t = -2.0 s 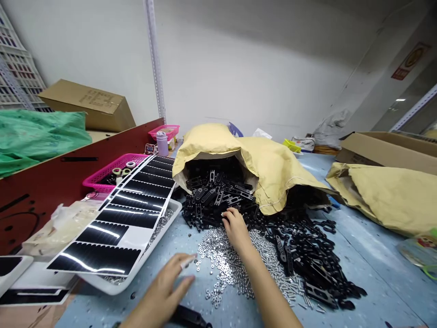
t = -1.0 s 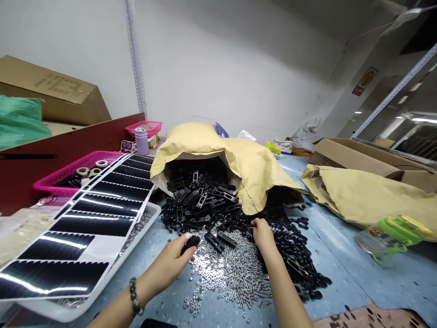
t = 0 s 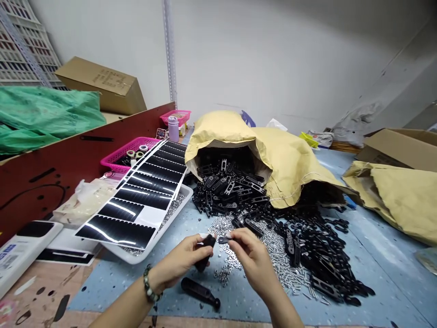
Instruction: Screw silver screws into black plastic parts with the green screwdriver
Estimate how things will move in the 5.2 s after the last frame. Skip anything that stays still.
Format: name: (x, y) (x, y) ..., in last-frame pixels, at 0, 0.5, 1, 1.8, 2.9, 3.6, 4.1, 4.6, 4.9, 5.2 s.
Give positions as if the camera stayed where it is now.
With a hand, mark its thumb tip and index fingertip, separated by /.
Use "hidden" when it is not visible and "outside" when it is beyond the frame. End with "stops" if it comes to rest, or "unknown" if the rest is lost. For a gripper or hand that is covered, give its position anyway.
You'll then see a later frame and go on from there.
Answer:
black plastic arm part: (206, 246) (204, 250) (202, 249) (203, 260) (202, 275) stops
black plastic arm part: (240, 224) (240, 224) (240, 224) (240, 224) (241, 225) (242, 219) (224, 239) (201, 250) (207, 250) (205, 261)
left hand: (213, 245)/(217, 242) (210, 249)/(210, 255) (202, 251)/(208, 251) (202, 255)/(208, 258) (206, 257)/(217, 244) (241, 222)/(245, 220) (233, 243)/(231, 242) (205, 249)/(203, 250) (209, 254)/(214, 255) (208, 258)/(215, 262)
right hand: (231, 240)/(226, 239) (219, 247)/(214, 246) (216, 259)/(215, 252) (214, 267)/(207, 261) (249, 233)/(244, 227) (272, 223)/(269, 220) (240, 241)/(235, 240) (218, 267)/(218, 267) (224, 267)/(224, 259) (219, 273)/(211, 270)

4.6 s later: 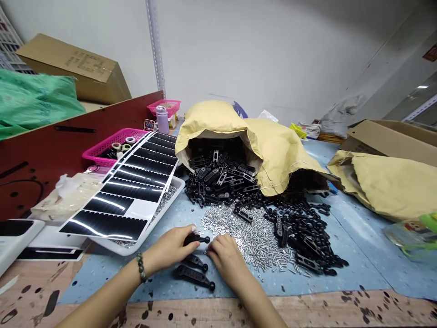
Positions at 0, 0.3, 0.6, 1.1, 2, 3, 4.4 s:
black plastic arm part: (195, 239) (200, 239) (199, 249) (196, 254) stops
black plastic arm part: (243, 214) (243, 214) (243, 214) (229, 224) (212, 221) (196, 226) (195, 237)
left hand: (198, 237)/(196, 238) (202, 241)/(207, 242) (201, 246)/(208, 248) (220, 226)/(229, 213) (221, 226)/(220, 225) (197, 226)/(202, 226) (192, 230)/(202, 232)
right hand: (211, 253)/(211, 253) (217, 252)/(217, 245) (212, 258)/(205, 256) (240, 221)/(235, 211) (224, 221)/(220, 217) (213, 232)/(210, 232) (205, 240)/(199, 238)

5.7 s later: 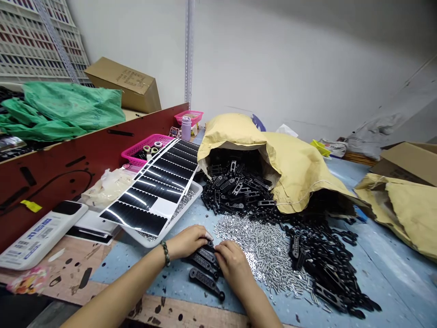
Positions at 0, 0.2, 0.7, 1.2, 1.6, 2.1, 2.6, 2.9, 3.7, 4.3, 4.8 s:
black plastic arm part: (209, 246) (210, 248) (210, 246) (209, 246) (208, 245) (214, 250) (232, 249) stops
black plastic arm part: hidden hidden hidden hidden hidden (231, 210) (216, 222) (223, 222) (226, 235) (220, 237) (219, 245)
left hand: (209, 241)/(214, 243) (210, 240)/(213, 241) (212, 242)/(215, 244) (208, 242)/(215, 244) (210, 241)/(213, 243) (209, 251)/(216, 247) (223, 209)/(224, 210) (230, 222)/(230, 228) (230, 241)/(228, 243) (222, 237)/(226, 239) (219, 239)/(226, 241)
right hand: (219, 253)/(213, 250) (217, 252)/(212, 250) (219, 254)/(213, 253) (220, 252)/(215, 251) (217, 254)/(211, 253) (233, 215)/(230, 209) (267, 224)/(261, 220) (282, 220)/(280, 220) (235, 238)/(235, 232) (233, 249)/(232, 239) (228, 252)/(224, 248)

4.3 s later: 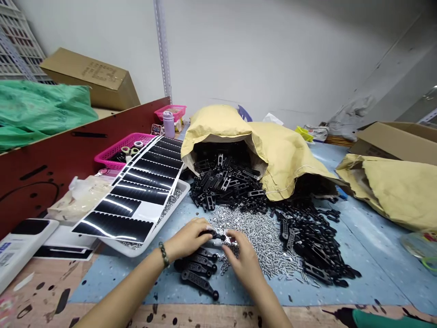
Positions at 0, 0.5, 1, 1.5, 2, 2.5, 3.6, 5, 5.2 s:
black plastic arm part: (195, 269) (195, 269) (195, 269) (195, 269) (195, 269) (195, 269) (195, 269) (207, 274) (207, 275)
black plastic arm part: (210, 234) (210, 242) (206, 245) (196, 241) (196, 241) (204, 246) stops
left hand: (212, 235)/(216, 236) (209, 236)/(217, 238) (201, 240)/(209, 231) (249, 231)/(255, 227) (256, 220)/(255, 221) (202, 245)/(206, 245) (268, 235)/(266, 228) (200, 269)/(205, 276) (200, 270)/(204, 279)
right hand: (224, 244)/(223, 235) (220, 248)/(215, 244) (213, 289)/(218, 248) (263, 237)/(263, 233) (267, 234)/(261, 231) (216, 243)/(207, 243) (271, 237)/(267, 237) (220, 266)/(217, 265) (223, 282)/(220, 282)

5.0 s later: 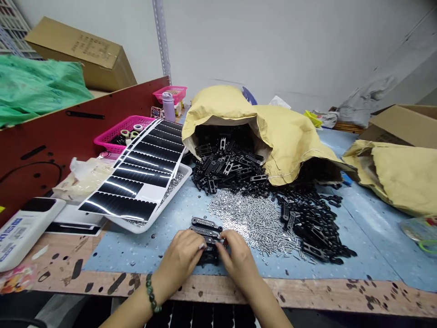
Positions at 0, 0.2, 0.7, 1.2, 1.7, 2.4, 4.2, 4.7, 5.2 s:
green electric screwdriver: (405, 306) (405, 306) (405, 306) (405, 306) (405, 306) hidden hidden hidden (279, 205)
left hand: (202, 245)/(206, 251) (202, 246)/(206, 254) (190, 258)/(200, 253) (182, 265)/(197, 255) (178, 269)/(195, 254) (176, 270)/(194, 256) (137, 254)/(146, 242) unknown
right hand: (221, 243)/(218, 242) (223, 257)/(221, 256) (219, 268)/(212, 266) (220, 263)/(212, 261) (219, 264)/(212, 261) (253, 244)/(250, 238) unknown

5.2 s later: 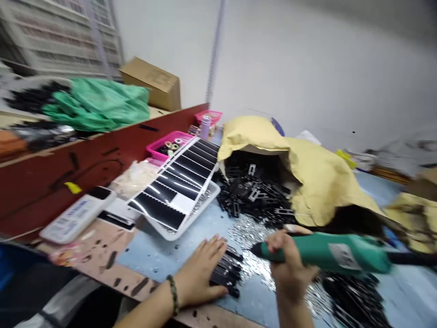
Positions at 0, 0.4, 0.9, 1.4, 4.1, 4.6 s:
green electric screwdriver: (324, 252) (291, 242) (299, 253) (286, 256) (318, 300) (276, 273)
left hand: (228, 292)/(233, 245) (224, 285)/(232, 246) (227, 283)/(232, 245) (229, 285)/(233, 247) (230, 286)/(234, 250) (227, 283)/(233, 251)
right hand: (282, 234)/(285, 226) (265, 233)/(267, 230) (262, 240)/(265, 237) (251, 246)/(253, 242) (264, 275)/(262, 271) (243, 271)/(248, 262)

